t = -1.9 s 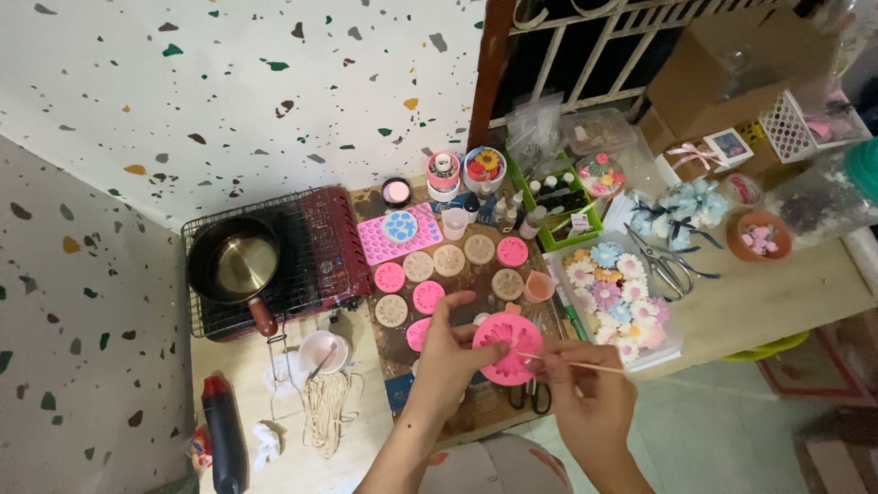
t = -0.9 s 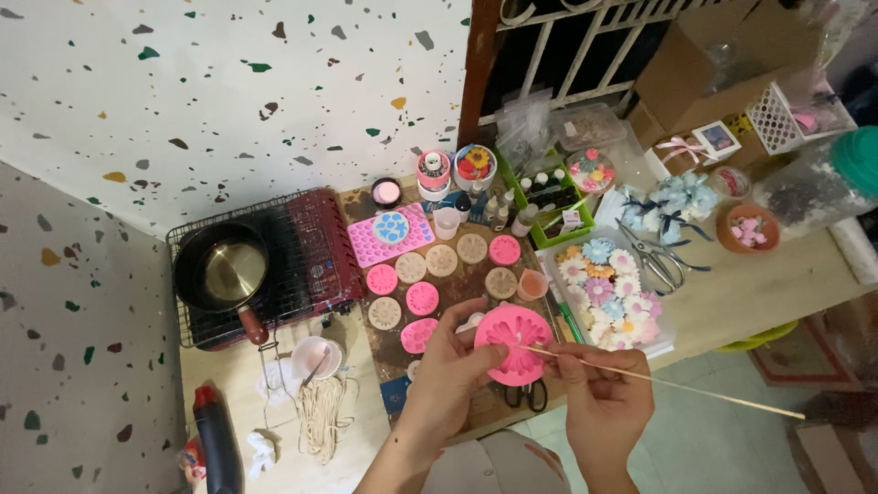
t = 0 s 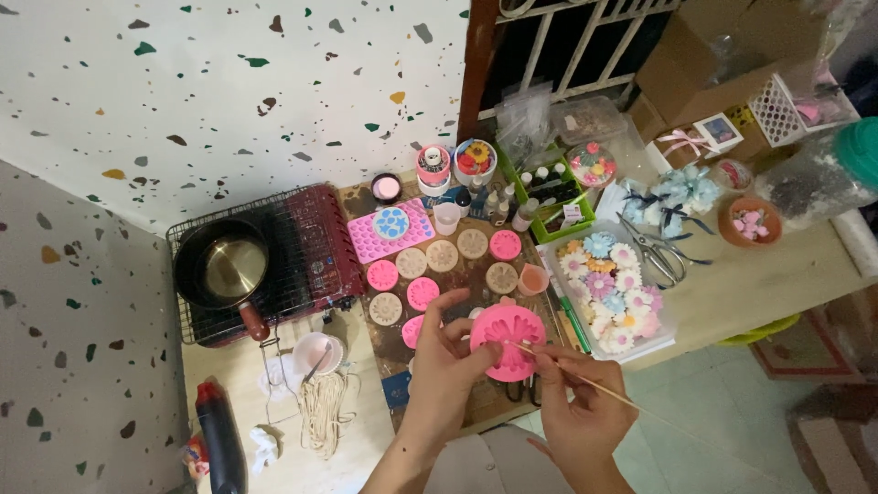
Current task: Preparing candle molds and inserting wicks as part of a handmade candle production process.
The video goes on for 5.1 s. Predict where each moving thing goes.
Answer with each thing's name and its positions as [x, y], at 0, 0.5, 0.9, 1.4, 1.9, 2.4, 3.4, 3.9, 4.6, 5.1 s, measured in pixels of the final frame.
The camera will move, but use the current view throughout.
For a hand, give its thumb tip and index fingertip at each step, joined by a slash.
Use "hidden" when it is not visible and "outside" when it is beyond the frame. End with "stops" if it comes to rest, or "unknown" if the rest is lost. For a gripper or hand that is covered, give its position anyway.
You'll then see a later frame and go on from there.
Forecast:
round pink silicone flower mold: [508, 342] [503, 333] [479, 329] [467, 284] stops
wooden skewer: [631, 403] [574, 360] [521, 301] [482, 274] [487, 276] [470, 325] [557, 309] [552, 289] [541, 270] [530, 279]
round beige silicone flower mold: [501, 277] [501, 277] [501, 277] [501, 277] [501, 277] [501, 277] [507, 269] [509, 257] [541, 277] [544, 288]
left hand: [496, 347]/[470, 294] [490, 335]/[470, 300] [475, 321]/[474, 317] [398, 359]/[404, 361] [386, 370]/[372, 367] [390, 373]/[381, 368] [505, 285]/[496, 267] [505, 269]/[498, 259] [526, 299]/[521, 279] [532, 311]/[523, 291]
right hand: [546, 361]/[568, 364] [524, 348]/[534, 342] [509, 333]/[510, 337] [479, 291]/[490, 300] [489, 306]/[493, 303] [477, 352]/[480, 347] [549, 345]/[548, 344] [548, 322]/[546, 318] [554, 294]/[561, 284] [545, 303]/[557, 294]

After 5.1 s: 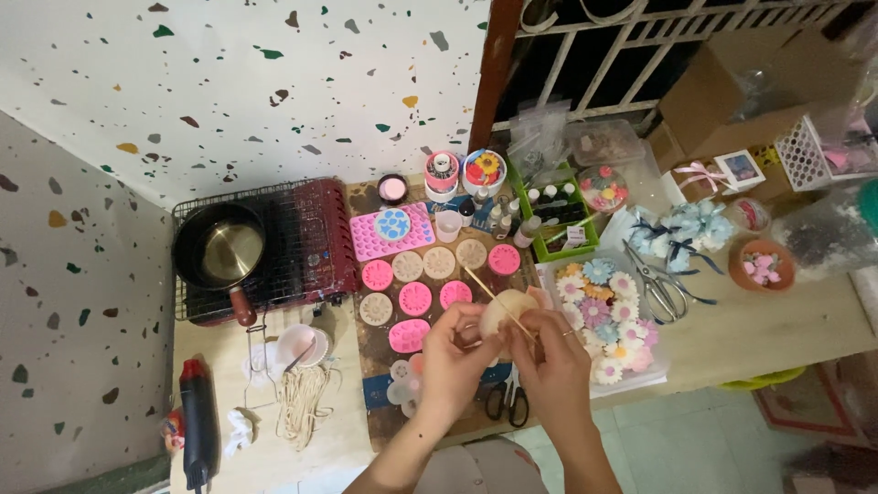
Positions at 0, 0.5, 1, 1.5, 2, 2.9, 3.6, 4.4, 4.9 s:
wooden skewer: [501, 303] [512, 296] [563, 365] [652, 310] [656, 313] [621, 346] [539, 311] [520, 301] [515, 285]
round beige silicone flower mold: [508, 316] [504, 315] [509, 324] [523, 349] [526, 355] [523, 348] [522, 338] [488, 308] [494, 290]
left hand: [499, 335]/[493, 314] [497, 342]/[490, 319] [489, 326]/[486, 308] [508, 340]/[509, 319] [511, 346]/[512, 324] [508, 343]/[506, 324] [509, 344]/[510, 325] [433, 357]/[431, 341] [379, 381]/[377, 377]
right hand: [512, 330]/[525, 322] [516, 328]/[523, 317] [588, 324]/[549, 326] [575, 333]/[586, 326] [572, 339]/[584, 335] [591, 351]/[594, 343] [525, 350]/[533, 350] [498, 312]/[508, 309] [498, 299]/[508, 303]

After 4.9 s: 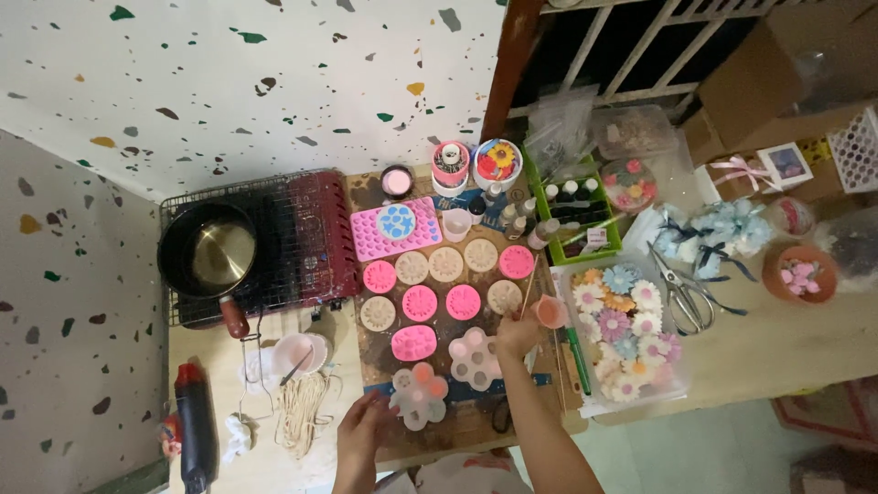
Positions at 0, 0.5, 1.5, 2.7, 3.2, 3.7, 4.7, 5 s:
wooden skewer: [528, 292] [567, 347] [553, 347] stops
small silicone cup with orange wax: [550, 313] [550, 313] [443, 408] [424, 449] [420, 420] [376, 458] [369, 475] [384, 456]
left hand: [379, 401]/[378, 393] [367, 393]/[377, 390] [417, 365]/[434, 377] [399, 366]/[415, 394] [367, 383]/[409, 358] [335, 430]/[396, 373] [323, 406]/[401, 363] [340, 372]/[409, 365]
right hand: [509, 306]/[520, 311] [559, 322]/[574, 329] [551, 362]/[552, 356] [396, 464]/[419, 426] [378, 439]/[424, 384] [354, 454]/[390, 396] [350, 450]/[355, 431] [332, 490]/[382, 419]

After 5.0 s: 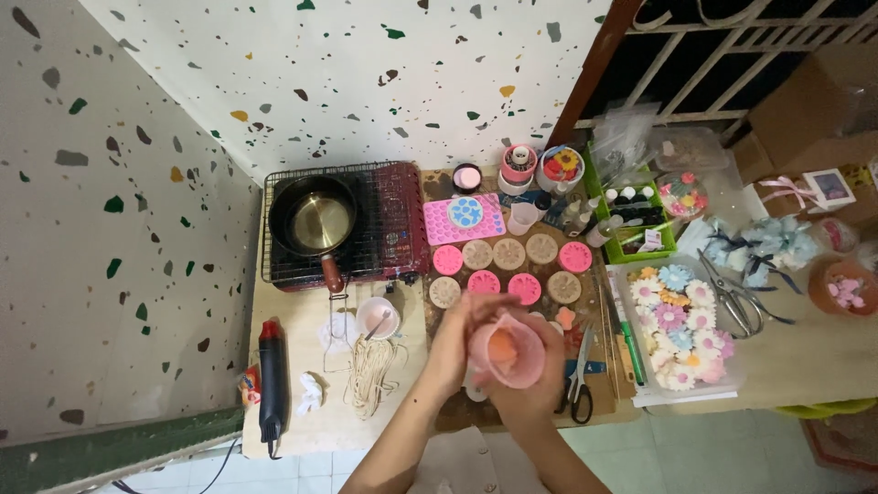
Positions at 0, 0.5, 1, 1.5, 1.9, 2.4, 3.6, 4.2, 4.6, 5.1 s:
small silicone cup with orange wax: [508, 351] [494, 356] [497, 353] [490, 360] [495, 372] [442, 330] [421, 324] stops
black saucepan with wooden handle: [313, 215] [313, 215] [313, 215] [313, 215] [313, 215] [313, 215] [322, 208] [403, 260] [415, 266] [405, 267]
left hand: [463, 290]/[512, 298] [484, 317]/[491, 314] [480, 306]/[499, 315] [487, 325]/[491, 320] [486, 333]/[504, 338] [397, 362]/[406, 360] [328, 397]/[336, 396] [357, 390]/[369, 389] [356, 387]/[369, 385] [344, 388]/[358, 384]
right hand: [471, 367]/[510, 319] [448, 384]/[499, 313] [462, 375]/[508, 309] [450, 390]/[498, 321] [474, 397]/[489, 329] [440, 341]/[452, 311] [350, 267]/[357, 271] [438, 326]/[444, 328] [446, 333]/[458, 337] [440, 330]/[452, 328]

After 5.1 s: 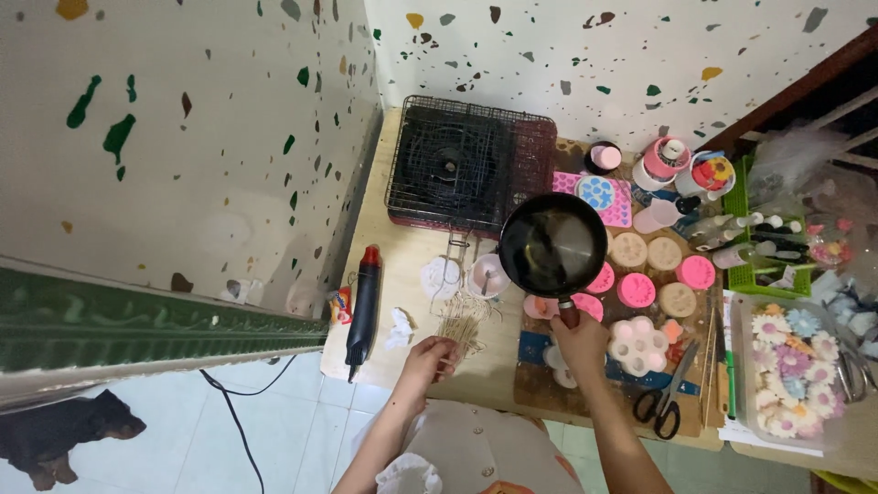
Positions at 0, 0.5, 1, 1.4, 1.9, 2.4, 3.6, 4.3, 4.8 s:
black saucepan with wooden handle: [553, 244] [549, 244] [549, 243] [545, 244] [545, 246] [541, 246] [533, 251] [555, 207] [561, 227]
right hand: [555, 318]/[564, 320] [554, 316]/[562, 319] [556, 316]/[569, 316] [554, 318]/[567, 315] [555, 317]/[569, 316] [552, 317]/[568, 318] [550, 318]/[565, 318] [558, 284]/[569, 285] [570, 302]/[580, 299]

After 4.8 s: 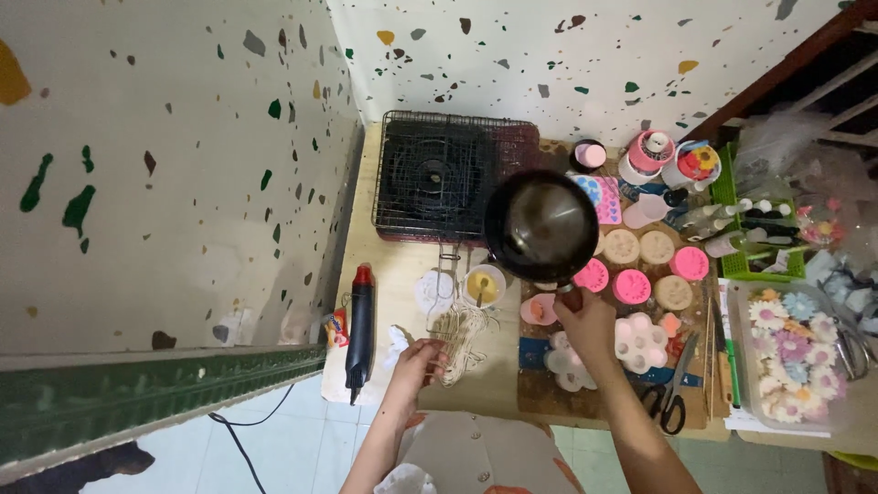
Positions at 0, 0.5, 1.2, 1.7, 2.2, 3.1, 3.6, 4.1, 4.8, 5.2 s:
black saucepan with wooden handle: [540, 226] [514, 255] [519, 246] [451, 177] [449, 149] stops
small clear bottle with white label: [724, 244] [724, 244] [724, 244] [724, 244] [724, 244] [731, 239] [687, 323] [683, 363] [614, 363] [574, 347]
left hand: [434, 348]/[444, 344] [437, 349]/[447, 346] [435, 350]/[446, 347] [430, 374]/[441, 376] unknown
right hand: [557, 300]/[567, 296] [544, 317]/[559, 315] [539, 315]/[551, 313] [448, 242]/[454, 244] [475, 311]/[481, 281] [735, 233]/[743, 235] [724, 307]/[746, 323] [745, 382]/[738, 348] [709, 326]/[719, 312] [798, 254]/[801, 259]

